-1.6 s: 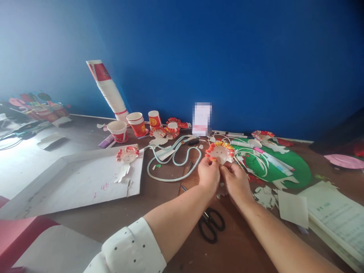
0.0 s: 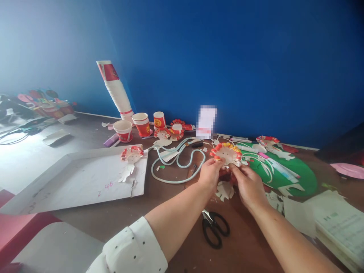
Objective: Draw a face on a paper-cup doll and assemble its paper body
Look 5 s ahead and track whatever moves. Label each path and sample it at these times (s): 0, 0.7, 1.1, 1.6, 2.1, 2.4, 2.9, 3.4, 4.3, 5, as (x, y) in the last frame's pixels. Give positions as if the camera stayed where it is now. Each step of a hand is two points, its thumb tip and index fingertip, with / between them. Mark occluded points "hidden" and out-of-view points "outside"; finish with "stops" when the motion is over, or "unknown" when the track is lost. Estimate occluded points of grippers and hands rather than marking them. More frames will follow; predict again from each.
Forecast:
paper-cup doll head with red and yellow curls: (226, 155) (225, 156) (226, 157) (229, 155) (230, 155) (228, 157) (226, 158) (226, 157) (226, 155) (213, 143)
right hand: (229, 164)/(230, 172) (226, 167)/(226, 174) (226, 168)/(224, 169) (231, 164)/(230, 169) (230, 164)/(229, 165) (232, 168)/(230, 170) (227, 167)/(227, 171) (229, 167)/(228, 167) (233, 166)/(230, 167) (242, 177)/(240, 177)

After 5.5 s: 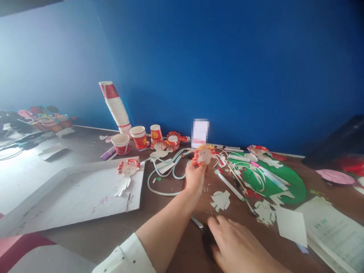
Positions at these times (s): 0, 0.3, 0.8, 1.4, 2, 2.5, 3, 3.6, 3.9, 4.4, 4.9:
paper-cup doll head with red and yellow curls: (204, 155) (204, 155) (209, 158) (211, 159) (215, 160) (213, 163) (212, 163) (211, 161) (211, 160) (211, 161) (215, 163)
black-handled scissors: (205, 231) (230, 235) (236, 196) (230, 187) (238, 187) (237, 189) (235, 188) (227, 188) (229, 186) (227, 184) (244, 177)
left hand: (207, 162)/(204, 161) (207, 161)/(204, 161) (211, 163)/(208, 162) (215, 165)/(211, 166) (211, 160)/(213, 164) (217, 169)/(214, 168) (218, 170)/(215, 168) unknown
right hand: (222, 243)/(209, 234) (245, 250)/(227, 236) (233, 205)/(229, 193) (225, 189)/(223, 181) (234, 190)/(232, 179) (232, 191)/(230, 179) (231, 192)/(229, 181) (224, 196)/(223, 182) (225, 191)/(224, 180) (225, 189)/(221, 178) (237, 179)/(235, 170)

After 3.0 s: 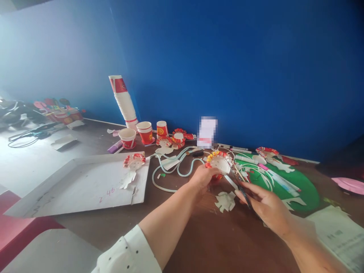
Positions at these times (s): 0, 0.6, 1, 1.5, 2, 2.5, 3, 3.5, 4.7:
paper-cup doll head with red and yellow curls: (219, 163) (218, 161) (218, 160) (218, 161) (222, 163) (234, 174) (232, 174) (222, 166) (220, 159)
black-handled scissors: (242, 190) (234, 189) (236, 187) (234, 186) (253, 179) (258, 185) (256, 185) (242, 200) (236, 212)
right hand: (237, 194)/(235, 182) (230, 197)/(228, 183) (231, 192)/(231, 181) (231, 190)/(227, 179) (245, 181)/(243, 172) (246, 184)/(250, 172) (246, 186)/(248, 175) (250, 207)/(249, 202) (228, 163)/(228, 166)

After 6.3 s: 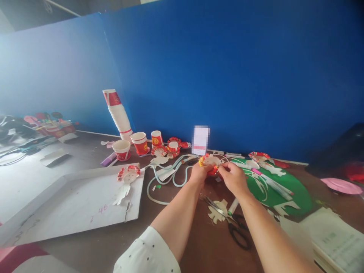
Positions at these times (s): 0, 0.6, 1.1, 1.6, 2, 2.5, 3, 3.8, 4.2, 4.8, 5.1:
black-handled scissors: (232, 221) (232, 221) (232, 221) (232, 221) (233, 222) (242, 192) (219, 174) (222, 176) (224, 177) stops
left hand: (216, 164)/(213, 161) (212, 166)/(212, 164) (215, 165)/(213, 162) (213, 164)/(211, 161) (210, 163)/(209, 161) (209, 161)/(208, 160) (209, 161)/(209, 160) (212, 161)/(212, 161) (212, 161)/(211, 161) (211, 161)/(210, 159) (214, 163)/(212, 159)
right hand: (219, 167)/(219, 168) (218, 165)/(219, 167) (217, 166)/(219, 169) (231, 194)/(227, 189) (247, 233)/(233, 221) (241, 191)/(235, 179) (213, 174)/(213, 176) (215, 178)/(215, 177) (217, 178)/(216, 178) (217, 178)/(218, 182) (218, 177)/(217, 175)

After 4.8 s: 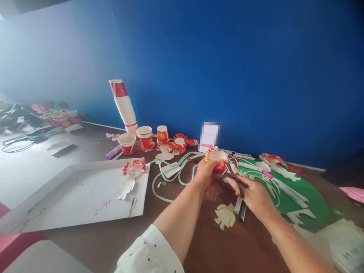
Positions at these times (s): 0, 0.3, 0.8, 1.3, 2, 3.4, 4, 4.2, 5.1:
black-handled scissors: (235, 180) (236, 178) (238, 178) (238, 177) (241, 179) stops
right hand: (227, 180)/(227, 184) (228, 179)/(227, 176) (231, 178)/(228, 175) (231, 178)/(230, 182) (233, 180)/(230, 175) (236, 178)/(239, 185) (235, 177)/(242, 188) (237, 177)/(239, 184) (234, 179)/(236, 188)

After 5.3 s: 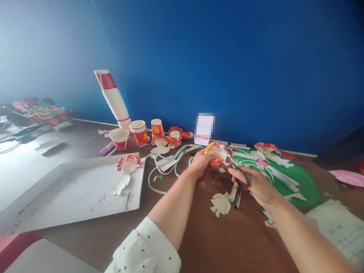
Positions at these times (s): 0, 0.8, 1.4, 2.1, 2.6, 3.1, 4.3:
paper-cup doll head with red and yellow curls: (216, 153) (217, 154) (218, 154) (222, 157) (237, 154) (236, 153) (230, 153)
black-handled scissors: (236, 168) (239, 167) (261, 174) (273, 182) stops
left hand: (219, 155)/(218, 153) (218, 155)/(217, 153) (218, 155)/(217, 151) (221, 157)/(218, 149) (236, 162)/(234, 157) (236, 160)/(229, 162) (235, 159)/(231, 161)
right hand: (229, 169)/(232, 178) (233, 166)/(233, 170) (256, 176)/(264, 171) (229, 170)/(229, 166) (233, 160)/(235, 162) (235, 160)/(237, 163) (234, 161)/(233, 164)

